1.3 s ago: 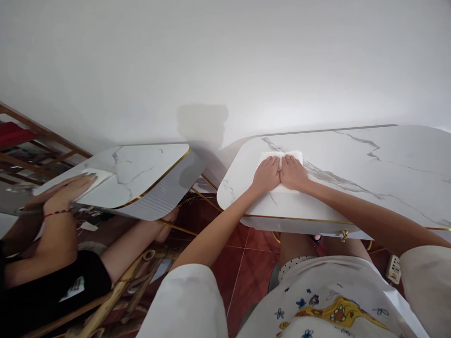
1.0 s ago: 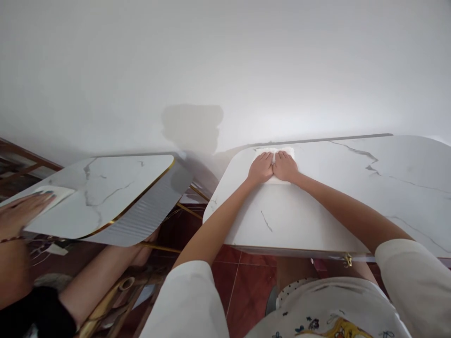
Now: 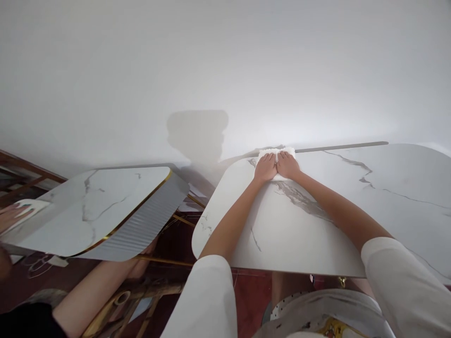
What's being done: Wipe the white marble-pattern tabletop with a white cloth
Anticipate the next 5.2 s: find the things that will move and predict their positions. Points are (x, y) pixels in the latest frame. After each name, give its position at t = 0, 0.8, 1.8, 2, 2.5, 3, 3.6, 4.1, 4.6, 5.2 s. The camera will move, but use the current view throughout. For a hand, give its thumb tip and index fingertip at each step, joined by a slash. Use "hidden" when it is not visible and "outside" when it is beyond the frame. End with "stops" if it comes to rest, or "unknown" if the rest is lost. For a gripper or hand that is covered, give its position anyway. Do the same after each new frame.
white folded cloth: (277, 161) (269, 200) (288, 204) (288, 184) (283, 159) (292, 156) (292, 168) (291, 212) (308, 225) (301, 172)
left hand: (275, 163)/(276, 155) (265, 207)/(268, 191) (284, 211)/(288, 196) (284, 189)/(288, 179) (280, 161)/(284, 155) (288, 157)/(291, 152) (290, 172)/(292, 164) (288, 220)/(288, 201) (310, 234)/(308, 210) (299, 175)/(301, 170)
right hand: (278, 161)/(279, 153) (270, 205)/(272, 191) (292, 209)/(290, 196) (291, 187)/(289, 181) (286, 159)/(285, 156) (294, 155)/(293, 151) (295, 171)/(294, 161) (293, 218)/(291, 199) (315, 231)/(307, 210) (305, 173)/(300, 165)

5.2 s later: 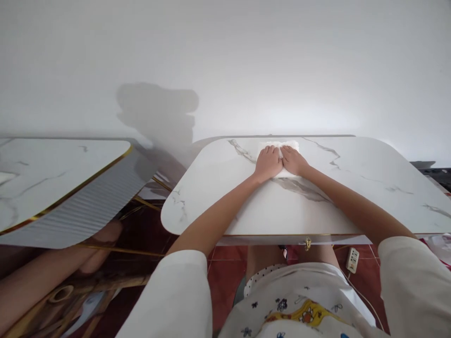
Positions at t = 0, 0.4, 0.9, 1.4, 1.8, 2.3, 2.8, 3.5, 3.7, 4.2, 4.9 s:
white folded cloth: (279, 156) (274, 143) (284, 141) (286, 146) (284, 163) (282, 197) (298, 198) (290, 147) (289, 142) (295, 140) (299, 164)
left hand: (278, 158)/(280, 154) (272, 144)/(275, 140) (283, 140)/(283, 138) (285, 148)/(285, 141) (283, 166)/(283, 156) (282, 203)/(279, 185) (301, 203)/(298, 183) (290, 148)/(291, 143) (288, 143)/(289, 139) (296, 139)/(296, 137) (301, 168)/(300, 157)
right hand: (283, 157)/(279, 149) (278, 143)/(275, 137) (286, 140)/(283, 134) (289, 147)/(288, 139) (287, 165)/(286, 155) (286, 201)/(283, 184) (304, 200)/(297, 183) (293, 147)/(291, 140) (292, 142)/(289, 135) (299, 138)/(294, 134) (303, 165)/(300, 155)

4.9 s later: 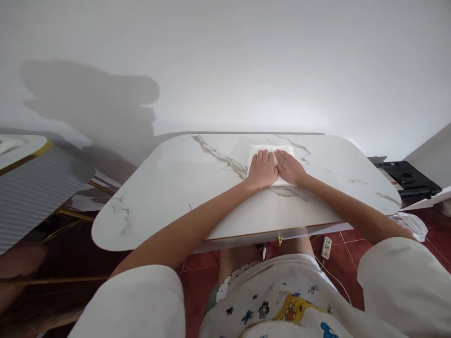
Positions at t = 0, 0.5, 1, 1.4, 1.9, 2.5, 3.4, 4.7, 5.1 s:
white folded cloth: (272, 161) (277, 193) (285, 175) (275, 147) (272, 138) (280, 142) (283, 188) (286, 144) (285, 138)
left hand: (273, 165)/(273, 154) (279, 200)/(277, 182) (287, 180)/(285, 168) (275, 149)/(276, 146) (273, 138)/(274, 135) (282, 143)/(283, 139) (286, 192)/(285, 177) (289, 143)/(289, 140) (288, 138)/(288, 135)
right hand: (276, 162)/(273, 153) (283, 197)/(277, 180) (290, 177)/(284, 165) (279, 147)/(276, 140) (277, 137)/(274, 132) (285, 142)/(283, 135) (289, 189)/(285, 173) (290, 142)/(285, 135) (290, 137)/(285, 131)

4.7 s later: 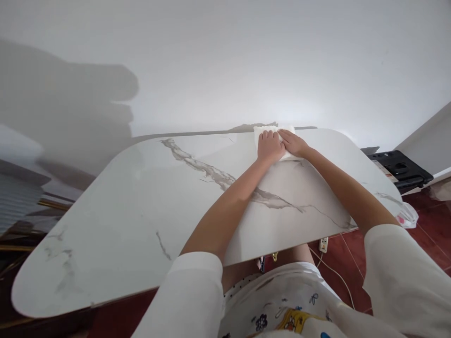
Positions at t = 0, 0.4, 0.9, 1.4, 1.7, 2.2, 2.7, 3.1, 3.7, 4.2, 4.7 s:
white folded cloth: (276, 142) (274, 135) (279, 134) (283, 145) (285, 157) (286, 197) (297, 198) (289, 162) (283, 135) (287, 132) (291, 141)
left hand: (280, 141)/(279, 137) (278, 135)/(277, 132) (282, 135)/(282, 131) (287, 148)/(287, 142) (290, 161)/(288, 154) (291, 205)/(286, 184) (306, 204)/(300, 188) (294, 164)/(291, 159) (284, 133)/(286, 133) (291, 130)/(290, 129) (295, 141)/(293, 139)
right hand: (280, 139)/(275, 131) (280, 133)/(274, 127) (284, 134)/(279, 126) (288, 146)/(284, 136) (289, 158)/(284, 147) (291, 197)/(282, 179) (305, 198)/(294, 179) (295, 162)/(287, 151) (288, 132)/(282, 128) (292, 129)/(287, 124) (295, 140)/(291, 133)

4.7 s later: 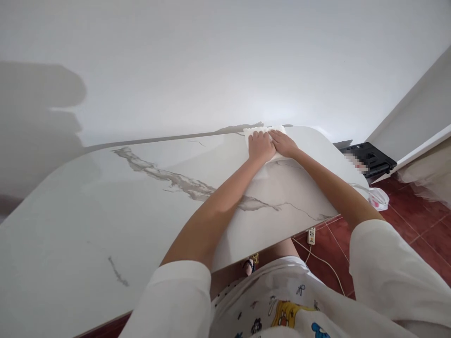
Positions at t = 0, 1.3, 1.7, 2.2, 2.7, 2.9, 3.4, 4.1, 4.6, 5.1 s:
white folded cloth: (266, 142) (289, 195) (286, 173) (262, 141) (264, 136) (265, 133) (273, 148) (287, 195) (295, 189) (276, 148)
left hand: (269, 141)/(269, 139) (296, 201)/(293, 181) (290, 174)/(288, 161) (265, 141)/(265, 139) (268, 133)/(265, 130) (270, 132)/(267, 130) (278, 149)/(275, 145) (291, 199)/(285, 180) (302, 192)/(295, 174) (281, 149)/(279, 144)
right hand: (271, 140)/(267, 133) (296, 196)/(285, 179) (290, 169)/(283, 158) (267, 138)/(261, 134) (268, 131)/(263, 127) (270, 131)/(265, 126) (278, 146)/(273, 139) (291, 194)/(282, 179) (300, 186)/(290, 172) (281, 146)/(275, 141)

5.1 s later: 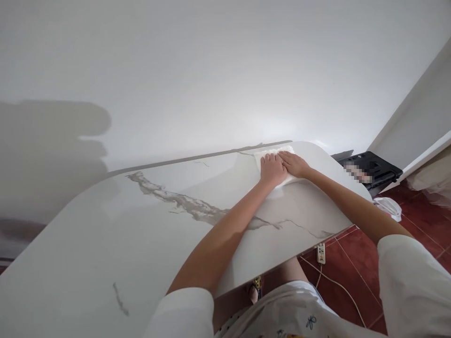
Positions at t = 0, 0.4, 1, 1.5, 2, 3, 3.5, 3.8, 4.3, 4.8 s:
white folded cloth: (277, 163) (266, 152) (271, 149) (280, 160) (290, 185) (306, 184) (282, 156) (274, 150) (280, 145) (287, 154)
left hand: (281, 164)/(279, 159) (270, 151)/(269, 149) (276, 148)/(274, 146) (284, 161)/(281, 157) (298, 189)/(289, 177) (315, 187)/(304, 172) (286, 157)/(285, 154) (279, 150)/(278, 147) (286, 145)/(284, 143) (294, 155)/(292, 150)
right hand: (281, 161)/(275, 156) (271, 149)/(265, 145) (277, 146)/(271, 143) (283, 158)/(277, 152) (294, 184)/(286, 173) (310, 181)/(299, 171) (285, 154)/(279, 150) (279, 147)/(273, 143) (285, 144)/(280, 140) (293, 154)/(288, 147)

